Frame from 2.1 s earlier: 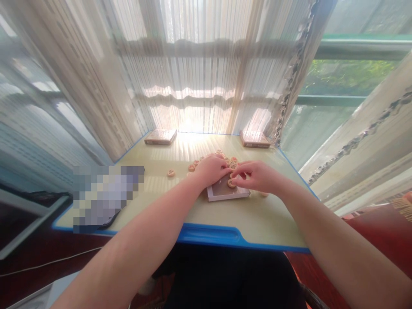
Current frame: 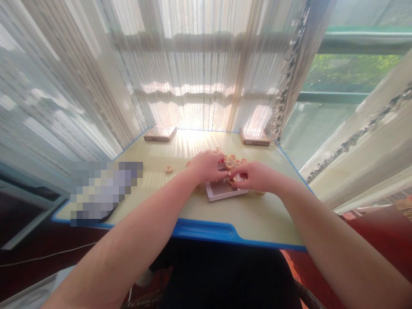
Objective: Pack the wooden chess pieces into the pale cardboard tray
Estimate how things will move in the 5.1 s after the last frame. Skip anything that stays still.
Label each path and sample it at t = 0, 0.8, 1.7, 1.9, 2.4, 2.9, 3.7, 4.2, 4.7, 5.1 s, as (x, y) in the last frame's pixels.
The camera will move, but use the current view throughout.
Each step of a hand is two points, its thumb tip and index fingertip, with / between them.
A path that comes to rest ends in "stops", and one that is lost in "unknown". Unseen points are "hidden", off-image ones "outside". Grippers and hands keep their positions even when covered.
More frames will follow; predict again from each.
round wooden chess piece: (232, 180) (233, 180) (233, 181) (232, 181) (233, 172) stops
left hand: (227, 173)/(222, 166) (230, 175)/(221, 166) (230, 173)/(221, 166) (230, 173)/(221, 166) (230, 173)/(221, 166) (230, 173)/(221, 166) (230, 172)/(221, 166) (225, 169)/(221, 165) (205, 164)/(210, 163) (188, 165)/(193, 162)
right hand: (235, 184)/(231, 182) (236, 183)/(233, 183) (235, 182)/(238, 179) (234, 184)/(237, 181) (234, 174)/(237, 170) (233, 174)/(237, 170) (233, 173)/(237, 170) (235, 165)/(240, 166) (241, 167)/(245, 176) (241, 167)/(244, 173)

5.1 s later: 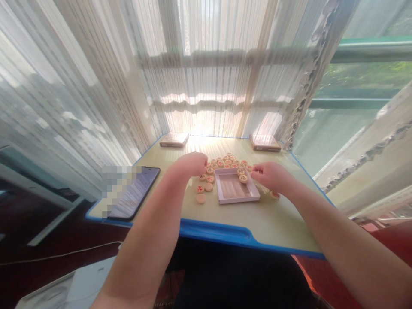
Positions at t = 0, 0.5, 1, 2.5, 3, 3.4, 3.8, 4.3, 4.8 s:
left hand: (202, 170)/(206, 168) (203, 177)/(202, 179) (202, 171)/(204, 170) (209, 177)/(204, 181) (205, 198)/(197, 190) (204, 183)/(202, 179) (200, 182)/(202, 178) (201, 173)/(210, 169) (211, 167)/(219, 164)
right hand: (254, 172)/(256, 179) (245, 181)/(242, 180) (246, 179)/(244, 178) (257, 164)/(259, 171) (255, 165)/(258, 171) (253, 165)/(259, 174) (253, 166)/(258, 174) (252, 167)/(258, 173) (254, 168)/(258, 169)

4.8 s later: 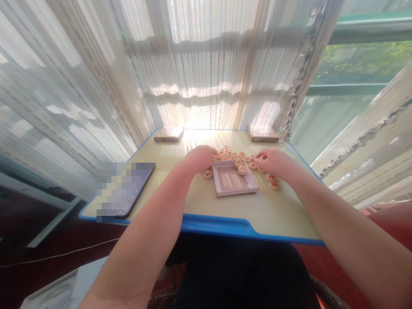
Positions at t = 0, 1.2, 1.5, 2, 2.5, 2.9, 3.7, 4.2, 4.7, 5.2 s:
round wooden chess piece: hidden hidden hidden hidden hidden (219, 149) (228, 161) (232, 170) hidden hidden
left hand: (209, 160)/(216, 157) (201, 145)/(203, 138) (189, 134)/(193, 131) (208, 160)/(209, 159) (207, 161)/(206, 163) (219, 154)/(220, 150) (230, 166)/(234, 161) (225, 173)/(229, 170) (227, 171)/(230, 171) (232, 169)/(226, 174)
right hand: (253, 159)/(257, 160) (255, 159)/(250, 156) (256, 158)/(252, 156) (257, 157)/(253, 157) (259, 156)/(254, 157) (258, 155)/(253, 157) (256, 197)/(243, 156) (250, 196)/(242, 154) (239, 178)/(236, 176) (240, 172)/(243, 169)

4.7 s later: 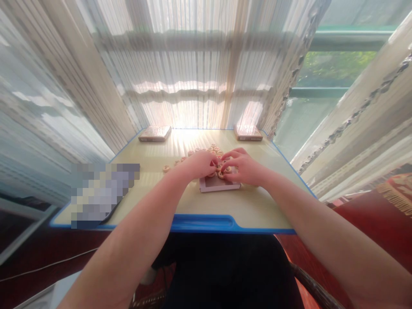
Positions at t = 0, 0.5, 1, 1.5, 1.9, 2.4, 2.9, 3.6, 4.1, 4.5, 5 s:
left hand: (213, 169)/(216, 169) (218, 167)/(212, 172) (217, 165)/(212, 168) (219, 161)/(216, 162) (220, 160)/(215, 163) (221, 162)/(218, 167) (220, 161)/(223, 163) (215, 168)/(213, 170) (218, 168)/(213, 169) (206, 176)/(206, 176) (203, 179)/(199, 177)
right hand: (224, 176)/(222, 174) (226, 170)/(228, 166) (224, 170)/(227, 166) (223, 170)/(225, 166) (224, 170)/(224, 165) (228, 160)/(227, 161) (228, 160)/(228, 161) (231, 164)/(225, 154) (230, 166)/(224, 155) (227, 167)/(224, 156) (227, 170)/(224, 149)

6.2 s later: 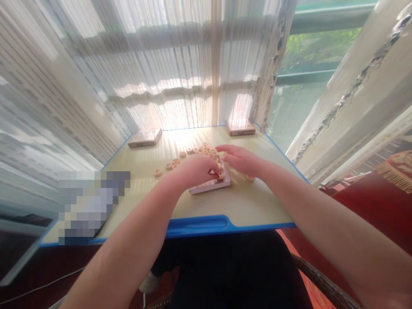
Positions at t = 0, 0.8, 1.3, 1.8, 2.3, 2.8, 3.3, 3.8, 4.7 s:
round wooden chess piece with dark marking: hidden hidden hidden hidden hidden hidden (188, 153) (215, 154) (216, 150)
left hand: (218, 176)/(218, 179) (220, 175)/(220, 178) (204, 151)/(203, 154) (194, 141)/(194, 146) (184, 143)/(185, 148) (185, 159)/(196, 157) (191, 153)/(192, 154) (214, 155)/(212, 137) (215, 156)/(217, 150)
right hand: (224, 156)/(213, 150) (220, 151)/(217, 161) (232, 146)/(228, 143) (226, 157)/(222, 149) (226, 155)/(221, 150) (225, 159)/(219, 156) (228, 156)/(220, 151) (218, 156)/(213, 152) (218, 154)/(219, 151)

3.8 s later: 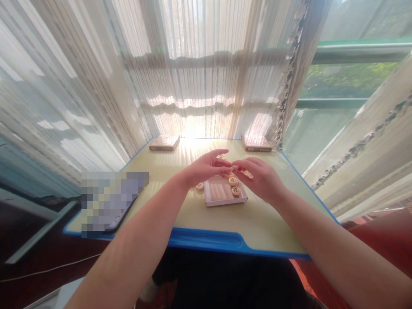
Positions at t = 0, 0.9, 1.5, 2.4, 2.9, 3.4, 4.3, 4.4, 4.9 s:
round wooden chess piece with dark marking: (233, 168) (235, 165) (234, 166) (234, 169) (234, 171) (234, 186) stops
left hand: (233, 170)/(231, 152) (234, 171)/(235, 165) (233, 168)/(233, 165) (233, 170)/(231, 169) (234, 172)/(232, 171) (228, 183)/(228, 185) (231, 189)/(225, 193) (230, 186)/(225, 191) (223, 145)/(224, 157)
right hand: (236, 171)/(232, 166) (237, 169)/(237, 166) (234, 171)/(235, 168) (237, 175)/(234, 168) (237, 177)/(235, 170) (238, 190)/(233, 185) (238, 191)/(235, 189) (237, 190)/(232, 185) (237, 175)/(234, 169)

